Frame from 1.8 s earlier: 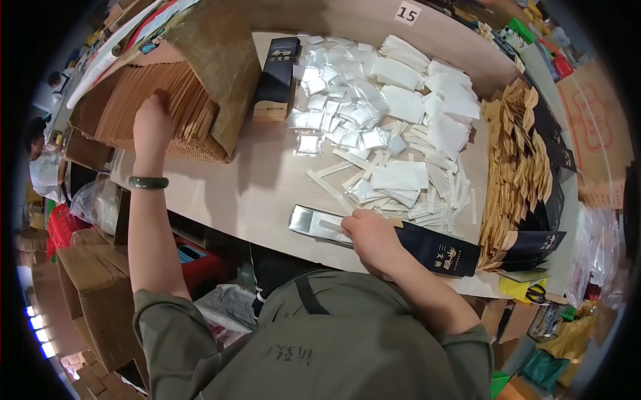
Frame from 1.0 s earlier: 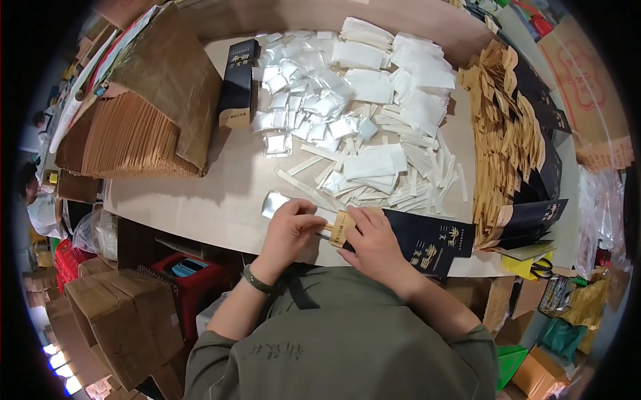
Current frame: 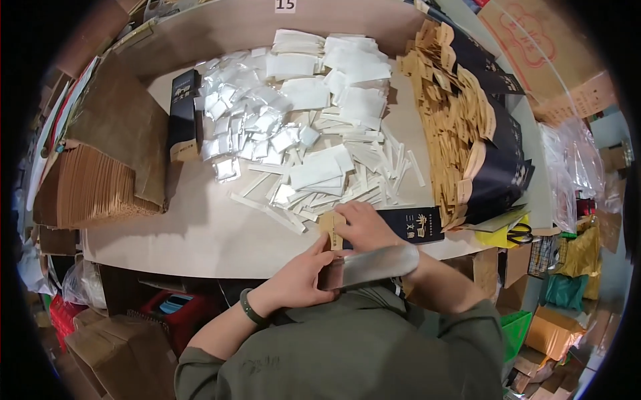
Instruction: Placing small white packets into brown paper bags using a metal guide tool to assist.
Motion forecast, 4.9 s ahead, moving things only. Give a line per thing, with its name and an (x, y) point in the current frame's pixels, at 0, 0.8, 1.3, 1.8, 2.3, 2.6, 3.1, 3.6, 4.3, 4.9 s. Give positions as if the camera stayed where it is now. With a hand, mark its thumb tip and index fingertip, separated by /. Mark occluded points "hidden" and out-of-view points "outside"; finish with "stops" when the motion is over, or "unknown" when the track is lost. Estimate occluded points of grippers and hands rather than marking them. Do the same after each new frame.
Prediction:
metal guide tray: (369, 266) (270, 245) (270, 245) (270, 245) (270, 245) (270, 245) (244, 228) (258, 234) (231, 221) (302, 205)
navy and brown paper bag: (399, 225) (355, 235) (355, 235) (355, 235) (368, 234) (364, 233) (363, 244) (409, 223) (503, 165) hidden
wooden chopsticks: hidden hidden hidden hidden (106, 163) (103, 196) (282, 239) hidden hidden hidden
small clear-wrapped white packet: (226, 169) (226, 169) (210, 167) (262, 247) hidden hidden hidden hidden hidden hidden
white napkin and toothpick packet: hidden hidden (322, 167) (312, 168) (266, 246) (265, 242) hidden hidden hidden hidden
left hand: (333, 286)/(333, 257) (258, 227)/(246, 192) (218, 181)/(220, 175) (184, 210)/(176, 199) (108, 177)/(107, 173) (127, 237)/(134, 237) (274, 239)/(270, 232) (242, 235)/(239, 221) (235, 248)/(220, 238) (307, 253)/(300, 237)
right hand: (338, 252)/(339, 226) (362, 189)/(368, 193) (365, 175)/(371, 175) (328, 178)/(333, 174) (281, 247)/(286, 246) (297, 251)/(296, 235) (303, 262)/(303, 244) (299, 246)/(304, 242) (465, 150)/(476, 127) (476, 94)/(489, 77)

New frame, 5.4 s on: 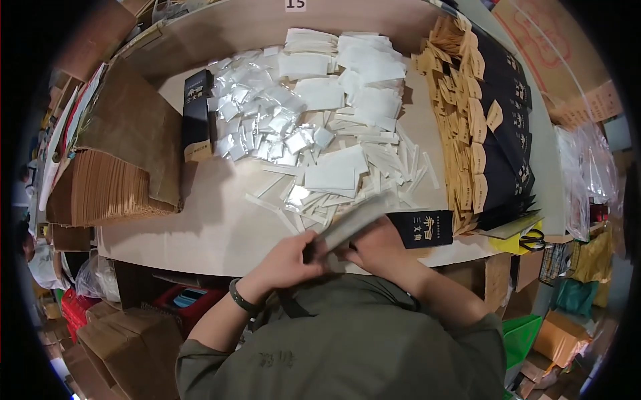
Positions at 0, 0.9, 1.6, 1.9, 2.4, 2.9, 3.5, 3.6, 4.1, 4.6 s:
metal guide tray: (351, 224) (283, 234) stops
navy and brown paper bag: (406, 230) (399, 228) (372, 231) (372, 231) (372, 231) (372, 231) (394, 226) (397, 226) (398, 229) (396, 224)
wooden chopsticks: hidden hidden hidden hidden hidden hidden (125, 146) (132, 140) (136, 152) (103, 178)
small clear-wrapped white packet: hidden hidden hidden (260, 140) (274, 186) (289, 231) hidden hidden hidden hidden
white napkin and toothpick packet: hidden hidden hidden hidden hidden (338, 164) (292, 229) stops
left hand: (321, 269)/(319, 249) (280, 197)/(272, 156) (283, 151)/(279, 132) (254, 157)/(248, 145) (265, 229)/(264, 222) (140, 175)/(136, 171) (126, 165)/(119, 155) (131, 155)/(125, 148) (140, 159)/(141, 159) (109, 207)/(110, 201)
right hand: (339, 251)/(344, 231) (343, 220)/(349, 222) (381, 171)/(388, 168) (394, 176)/(398, 172) (328, 192)/(330, 188) (347, 182)/(349, 180) (315, 234)/(319, 230) (318, 233)/(323, 230) (317, 236)/(322, 231) (325, 241)/(328, 227)

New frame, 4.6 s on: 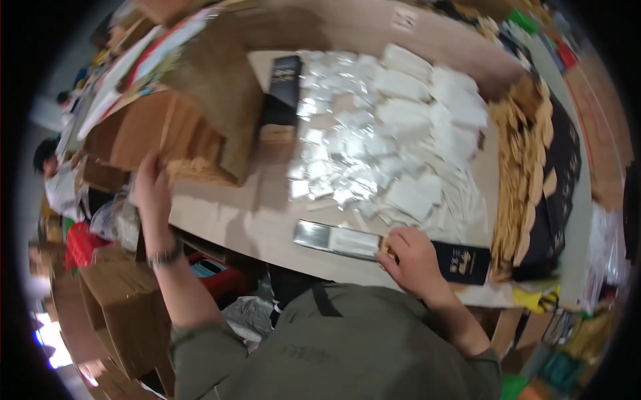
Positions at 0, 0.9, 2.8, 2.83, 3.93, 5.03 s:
metal guide tray: (334, 239) (336, 224) (337, 249) stops
navy and brown paper bag: (448, 260) (444, 273) hidden hidden hidden hidden
navy and brown paper bag: hidden hidden (416, 264) (416, 264) (416, 264) (436, 263)
white napkin and toothpick packet: hidden hidden hidden hidden (366, 219) (337, 244)
left hand: (166, 161)/(168, 156) (378, 266)/(381, 236) (340, 224)/(333, 216) (338, 224)/(333, 217) (191, 135)/(183, 131) (326, 257)/(313, 234)
right hand: (380, 258)/(387, 246) (379, 267)/(386, 250) (458, 212)/(464, 212) (455, 212)/(460, 211) (379, 231)/(379, 227) (353, 257)/(354, 248)

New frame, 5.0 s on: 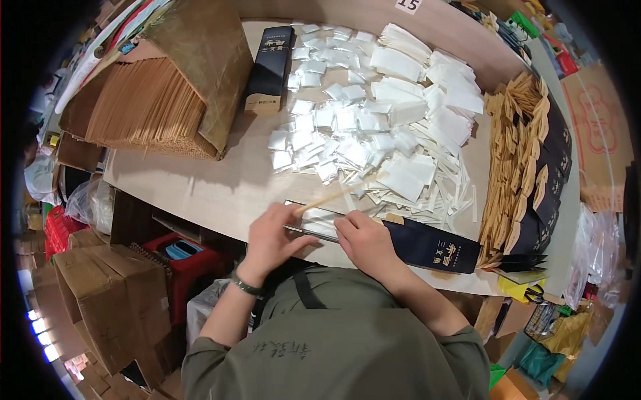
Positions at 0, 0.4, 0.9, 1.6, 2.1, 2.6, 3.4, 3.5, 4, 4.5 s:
metal guide tray: (316, 222) (316, 222) (307, 196) (391, 225) (344, 221) (317, 222) stops
navy and brown paper bag: hidden hidden hidden (416, 241) (435, 245) (412, 242) (412, 242) (412, 242) (412, 242) (422, 244)
wooden chopsticks: (330, 198) (314, 221) (349, 215) hidden hidden hidden hidden hidden hidden hidden
wooden chopsticks: hidden hidden hidden hidden hidden hidden hidden hidden (168, 91) (295, 193)
white napkin and toothpick packet: (320, 222) (327, 225) (347, 223) hidden hidden hidden hidden hidden hidden hidden
white napkin and toothpick packet: hidden hidden hidden hidden hidden hidden (401, 172) (403, 174) (396, 172) (312, 219)
left hand: (309, 236)/(295, 211) (269, 215)/(265, 214) (340, 226)/(343, 216) (359, 269)/(362, 245) (315, 246)/(317, 210) (343, 181)/(356, 154) (294, 194)/(294, 180) (221, 135)/(218, 125) (160, 107)/(160, 102) (249, 218)/(253, 217)
right hand: (338, 236)/(339, 227) (369, 250)/(378, 237) (359, 248)/(367, 230) (420, 253)/(433, 236) (374, 229)/(383, 236) (421, 180)/(435, 179) (409, 192)/(412, 192) (410, 189)/(413, 189) (395, 187)/(399, 185) (330, 232)/(336, 224)

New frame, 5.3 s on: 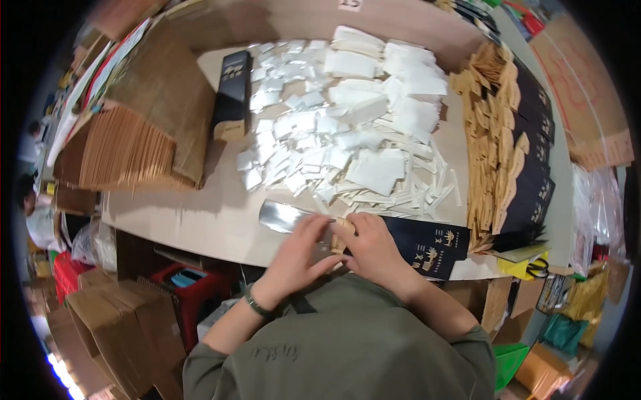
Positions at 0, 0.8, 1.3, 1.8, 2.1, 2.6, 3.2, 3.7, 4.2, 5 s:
metal guide tray: (288, 218) (344, 223) (319, 239) (321, 238) (315, 238) (297, 235) (297, 235) (297, 235) (267, 224) (322, 198)
navy and brown paper bag: hidden (425, 239) (418, 241) (417, 239) (414, 240) (390, 240) (390, 240) (409, 240) (399, 244) (532, 195)
wooden chopsticks: hidden hidden hidden hidden hidden hidden (143, 140) (126, 136) (316, 238) hidden
small clear-wrapped white packet: hidden hidden hidden hidden hidden (267, 198) (301, 236) hidden hidden hidden
white napkin and toothpick packet: hidden hidden hidden hidden hidden (375, 169) (333, 199) (298, 233) (313, 235) hidden
left hand: (330, 254)/(325, 218) (321, 259)/(318, 237) (299, 265)/(296, 224) (298, 263)/(296, 222) (305, 240)/(303, 203) (260, 210)/(261, 203) (148, 150)/(146, 150) (130, 176)/(134, 174) (296, 238)/(298, 233) (309, 246)/(294, 232)
right hand: (344, 253)/(342, 234) (357, 243)/(372, 237) (356, 231)/(364, 232) (356, 233)/(364, 230) (359, 210)/(366, 206) (411, 180)/(413, 173) (346, 205)/(352, 203) (316, 241)/(316, 230) (338, 262)/(341, 243) (475, 166)/(485, 167)

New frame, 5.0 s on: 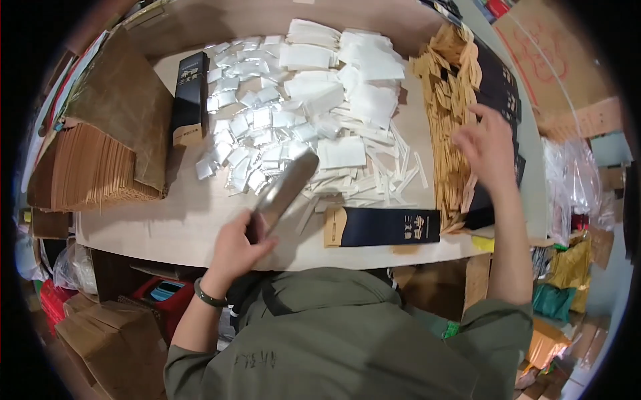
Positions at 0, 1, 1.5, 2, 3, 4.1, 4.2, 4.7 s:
metal guide tray: (283, 194) (273, 237) (251, 242) (251, 242) (251, 242) (274, 189) (299, 206) (293, 218)
navy and brown paper bag: (382, 227) (380, 227) (358, 230) (358, 230) (376, 222) (507, 172) (503, 158) (503, 158)
small clear-wrapped white packet: hidden hidden (230, 170) (276, 238) hidden hidden hidden hidden
white napkin and toothpick packet: hidden (339, 155) (339, 154) (337, 148) (262, 235) hidden hidden hidden
left hand: (277, 244)/(260, 231) (268, 232)/(259, 199) (234, 173)/(232, 158) (255, 239)/(252, 226) (193, 243)/(194, 240) (262, 235)/(245, 219) (279, 251)/(269, 231) (270, 252)/(261, 223)
right hand: (438, 148)/(449, 147) (313, 219)/(317, 214) (354, 167)/(355, 164) (353, 159)/(353, 157) (311, 247)/(306, 223) (426, 164)/(435, 156) (428, 183)/(435, 165) (317, 232)/(333, 232)

